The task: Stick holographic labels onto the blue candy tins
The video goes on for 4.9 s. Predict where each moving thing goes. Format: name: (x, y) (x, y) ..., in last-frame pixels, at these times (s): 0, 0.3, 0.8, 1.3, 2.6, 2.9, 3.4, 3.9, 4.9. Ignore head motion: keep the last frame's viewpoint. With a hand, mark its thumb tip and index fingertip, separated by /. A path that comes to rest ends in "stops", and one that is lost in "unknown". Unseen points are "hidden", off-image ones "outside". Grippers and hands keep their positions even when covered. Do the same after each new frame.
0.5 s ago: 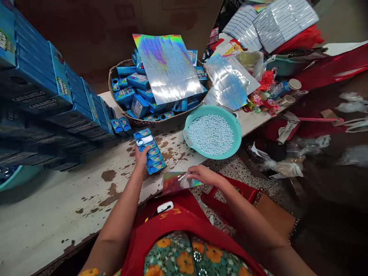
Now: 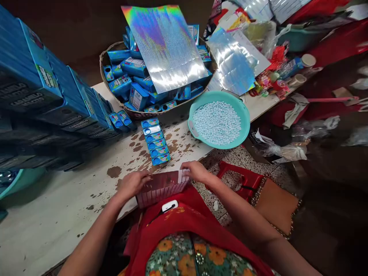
holographic label sheet with peeled strips: (163, 188) (151, 189) (149, 184) stops
left hand: (151, 179)/(150, 181) (139, 178)/(139, 176) (158, 172)/(158, 176) (157, 171)/(157, 176) (147, 167)/(150, 162) (152, 173)/(151, 172) (151, 175)/(152, 179) (149, 173)/(151, 175) (150, 157)/(150, 153)
right hand: (181, 176)/(180, 174) (173, 174)/(171, 172) (170, 172)/(167, 166) (164, 181)/(162, 179) (163, 158)/(167, 154) (169, 157)/(172, 151) (159, 181)/(154, 172) (160, 181)/(161, 182) (163, 149)/(164, 148)

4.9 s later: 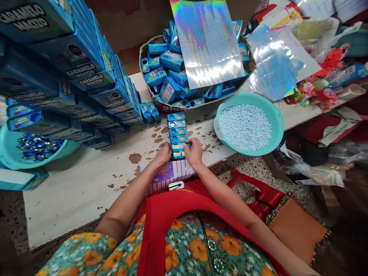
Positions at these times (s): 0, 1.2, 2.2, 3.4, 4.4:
left hand: (171, 148)/(171, 145) (166, 160)/(166, 160) (174, 147)/(172, 143) (168, 160)/(169, 155) (174, 137)/(171, 134)
right hand: (186, 143)/(186, 142) (176, 167)/(177, 168) (183, 134)/(187, 132) (172, 159)/(175, 160) (180, 128)/(185, 125)

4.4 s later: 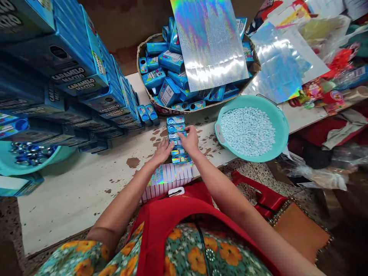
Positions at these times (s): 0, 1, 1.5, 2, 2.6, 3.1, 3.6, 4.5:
holographic label sheet with peeled strips: (167, 179) (161, 184) (165, 179) (165, 179) (165, 179) (165, 179) (165, 179) hidden
left hand: (173, 143)/(170, 139) (154, 170)/(154, 173) (165, 154)/(166, 159) (163, 130)/(164, 127) (162, 122)/(167, 132) (164, 136)/(165, 133) (167, 131)/(169, 129) unknown
right hand: (180, 133)/(184, 130) (163, 187)/(162, 183) (170, 150)/(173, 152) (179, 127)/(182, 124) (179, 125)/(183, 125) (181, 126)/(183, 125) (183, 126)/(186, 125) (186, 127)/(188, 123)

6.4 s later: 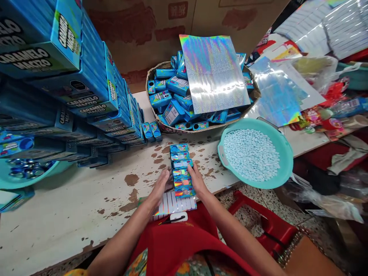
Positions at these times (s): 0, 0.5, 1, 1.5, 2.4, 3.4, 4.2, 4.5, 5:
holographic label sheet with peeled strips: (169, 204) (169, 204) (169, 204) (169, 204) (169, 204) (169, 204) (169, 204) (161, 208) (158, 213)
left hand: (169, 171)/(171, 166) (175, 154)/(177, 154) (174, 160)/(168, 152) (178, 155)/(176, 158) (167, 156)/(165, 159) (170, 158)/(169, 155) (168, 169)/(169, 169) (151, 201)/(151, 201) (147, 200)/(148, 203)
right hand: (189, 165)/(188, 159) (180, 164)/(188, 153) (176, 165)/(188, 154) (176, 165)/(188, 154) unknown

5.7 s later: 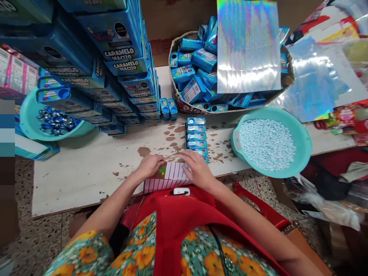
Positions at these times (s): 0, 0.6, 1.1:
left hand: (163, 162)/(164, 164) (159, 161)/(163, 161) (167, 150)/(171, 147)
right hand: (184, 165)/(178, 155) (168, 174)/(163, 169) (176, 153)/(179, 157)

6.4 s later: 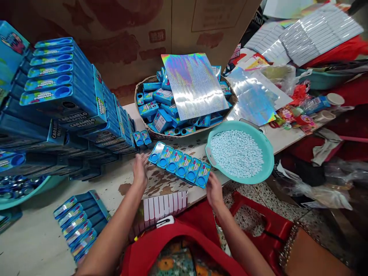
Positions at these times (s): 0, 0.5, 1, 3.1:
holographic label sheet with peeled strips: (161, 209) (161, 209) (165, 210) (196, 201)
row of six blue candy tins: (179, 165) (188, 160) (189, 159) (181, 164)
left hand: (144, 154)/(151, 154) (162, 146)/(172, 147) (146, 212)/(147, 213) unknown

